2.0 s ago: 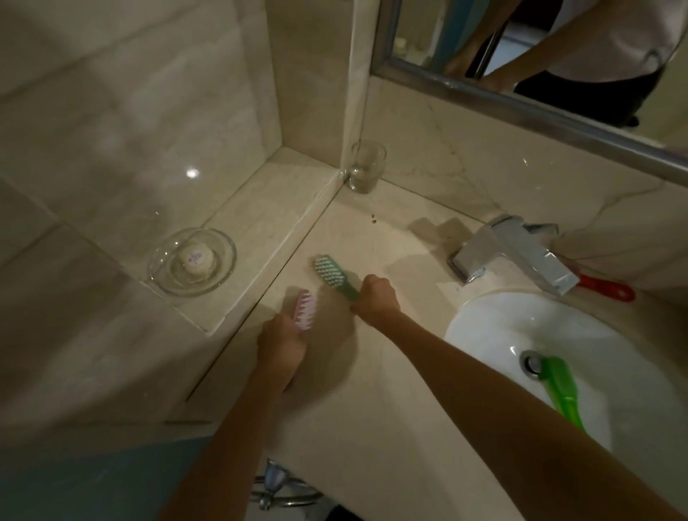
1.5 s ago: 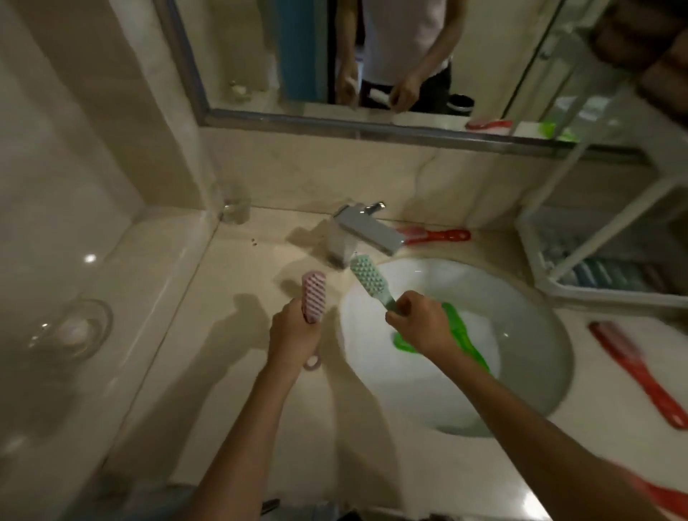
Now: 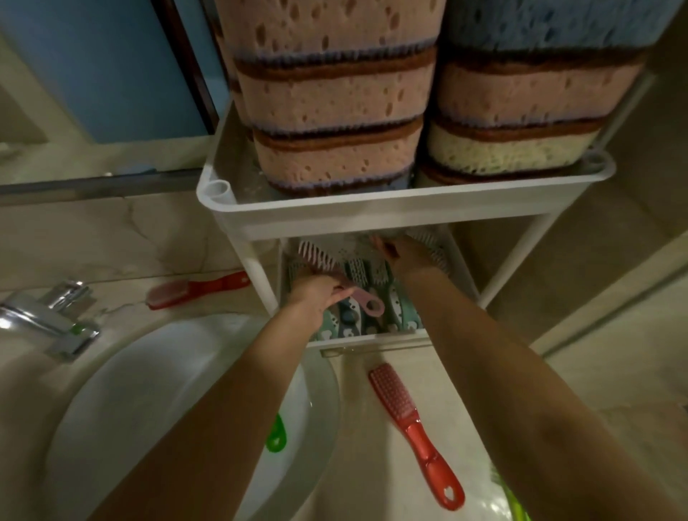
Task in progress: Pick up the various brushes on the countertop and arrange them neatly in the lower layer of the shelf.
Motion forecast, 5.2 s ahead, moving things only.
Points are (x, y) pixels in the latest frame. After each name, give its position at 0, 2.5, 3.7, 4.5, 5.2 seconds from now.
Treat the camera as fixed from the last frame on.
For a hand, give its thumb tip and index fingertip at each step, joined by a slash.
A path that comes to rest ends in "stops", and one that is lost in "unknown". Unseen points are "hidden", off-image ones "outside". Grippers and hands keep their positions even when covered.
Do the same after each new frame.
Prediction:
pink scrub brush: (340, 278) (332, 250) (339, 253) stops
red scrub brush: hidden hidden outside outside (355, 429)
bright green scrub brush: (514, 503) (514, 503) (514, 503) (514, 503) (503, 447)
left hand: (340, 282)/(340, 270) (326, 289)/(327, 283) outside outside (353, 426)/(360, 430)
right hand: (397, 230)/(401, 230) (368, 257)/(352, 240) outside (433, 506)/(432, 491) (518, 491)/(507, 476)

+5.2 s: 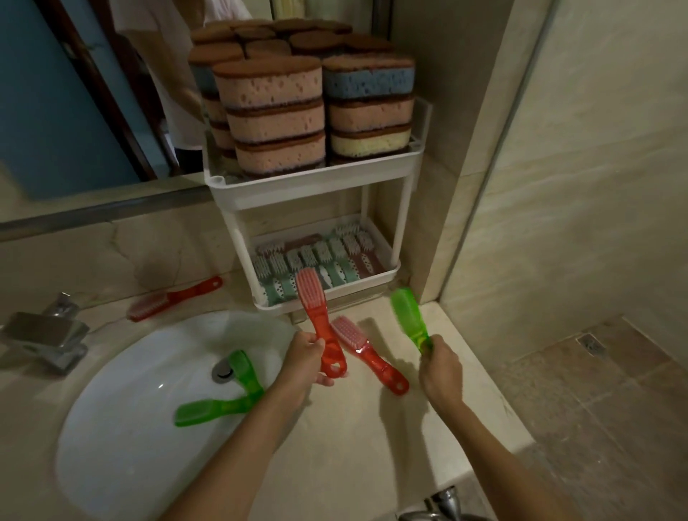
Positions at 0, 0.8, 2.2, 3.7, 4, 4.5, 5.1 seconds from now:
red scrub brush: (321, 322) (298, 275) (311, 264) (311, 279) stops
bright green scrub brush: (424, 339) (315, 287) stops
red scrub brush: (371, 356) (371, 356) (371, 356) (360, 354) (278, 380) (274, 383) (279, 359)
bright green scrub brush: (222, 407) (222, 407) (222, 407) (222, 407) (222, 407) (215, 418) (160, 427)
left hand: (321, 337)/(327, 341) (296, 284)/(300, 288) (290, 297)/(296, 280) (236, 385)/(244, 372) (198, 421)/(198, 405) (215, 416)/(224, 399) (172, 423)/(178, 408)
right hand: (434, 358)/(427, 353) (317, 278)/(309, 281) (310, 269)/(306, 268) (343, 350)/(352, 345) (270, 382)/(274, 361) (262, 381)/(267, 367) (269, 363)/(278, 343)

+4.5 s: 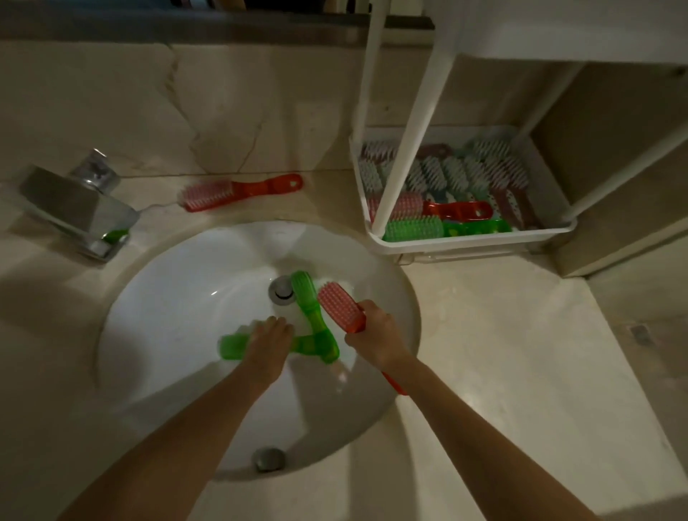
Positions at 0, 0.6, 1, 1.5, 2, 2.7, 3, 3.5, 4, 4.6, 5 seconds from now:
red scrub brush: (367, 336) (407, 324) (529, 336) (538, 212) (496, 211) (495, 223) (484, 223) (496, 222) stops
bright green scrub brush: (275, 346) (225, 359) (370, 307) (465, 206) (433, 215) (413, 219) (417, 218) (453, 190) (452, 159) (465, 186) (472, 200)
left hand: (276, 345)/(285, 325) (241, 360)/(246, 338) (380, 319)/(366, 308) (473, 212)/(453, 200) (455, 196)/(428, 183) (436, 195)/(412, 207) (440, 198)/(421, 208) (464, 202)/(455, 198) (455, 146)/(441, 146) (434, 187)/(424, 179) (438, 194)/(433, 199)
right hand: (349, 329)/(354, 310) (384, 322)/(393, 294) (499, 308)/(502, 303) (530, 205)/(545, 200) (512, 202)/(500, 205) (505, 192)/(497, 184) (491, 216)/(475, 209) (513, 191)/(496, 195) (490, 198)/(490, 171) (525, 190)/(518, 156) (523, 193)/(519, 184)

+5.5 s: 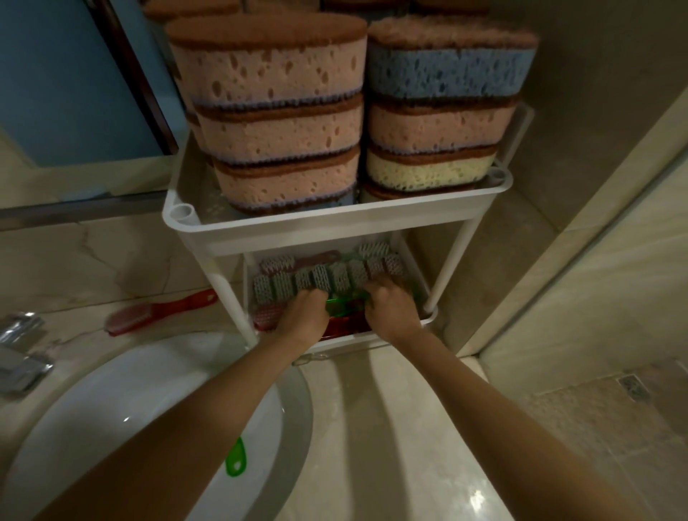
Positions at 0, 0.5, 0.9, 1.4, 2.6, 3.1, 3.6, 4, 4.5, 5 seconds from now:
bright green scrub brush: (353, 301) (367, 300) stops
bright green scrub brush: (234, 449) (234, 449) (234, 449) (224, 422) (76, 428) (102, 471) (272, 428) (292, 324) (284, 317) (283, 318)
red scrub brush: (160, 310) (160, 310) (160, 310) (160, 310) (149, 329) (208, 432) (348, 417) (354, 306) (320, 279) (315, 288)
left hand: (314, 304)/(325, 305) (252, 350)/(272, 339) (137, 470)/(159, 456) (127, 461)/(146, 458) (83, 411)/(75, 414) (115, 453)/(106, 461) (274, 413)/(281, 414) (288, 321)/(294, 314) (291, 322)/(280, 306) (285, 319)/(281, 301)
right hand: (369, 298)/(361, 288) (323, 350)/(313, 332) (222, 453)/(236, 449) (225, 447)/(238, 440) (175, 334)/(176, 318) (233, 446)/(248, 426) (361, 425)/(370, 414) (353, 312)/(369, 305) (316, 288)/(310, 267) (322, 296)/(319, 276)

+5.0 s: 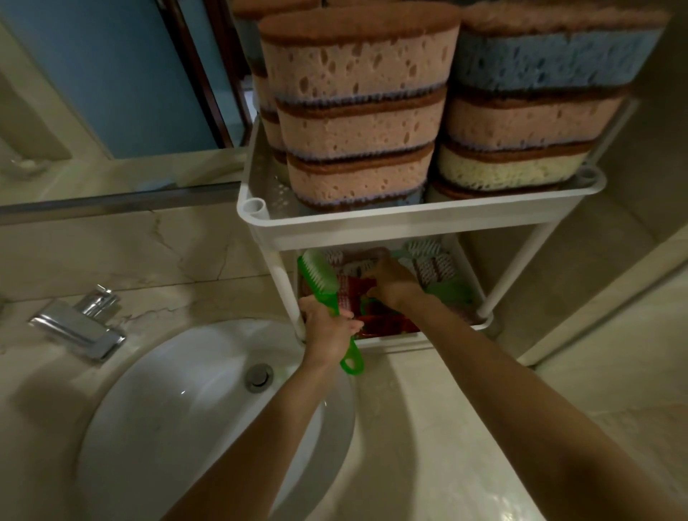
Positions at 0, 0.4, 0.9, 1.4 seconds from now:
bright green scrub brush: (332, 313) (354, 310) (379, 272) (388, 273)
red scrub brush: (368, 286) (385, 289) stops
left hand: (334, 313)/(331, 296) (351, 302)/(354, 300) (375, 279)/(369, 278) (357, 272)/(356, 264)
right hand: (370, 293)/(366, 272) (394, 279)/(382, 269) (416, 275)/(395, 247) (416, 266)/(412, 258)

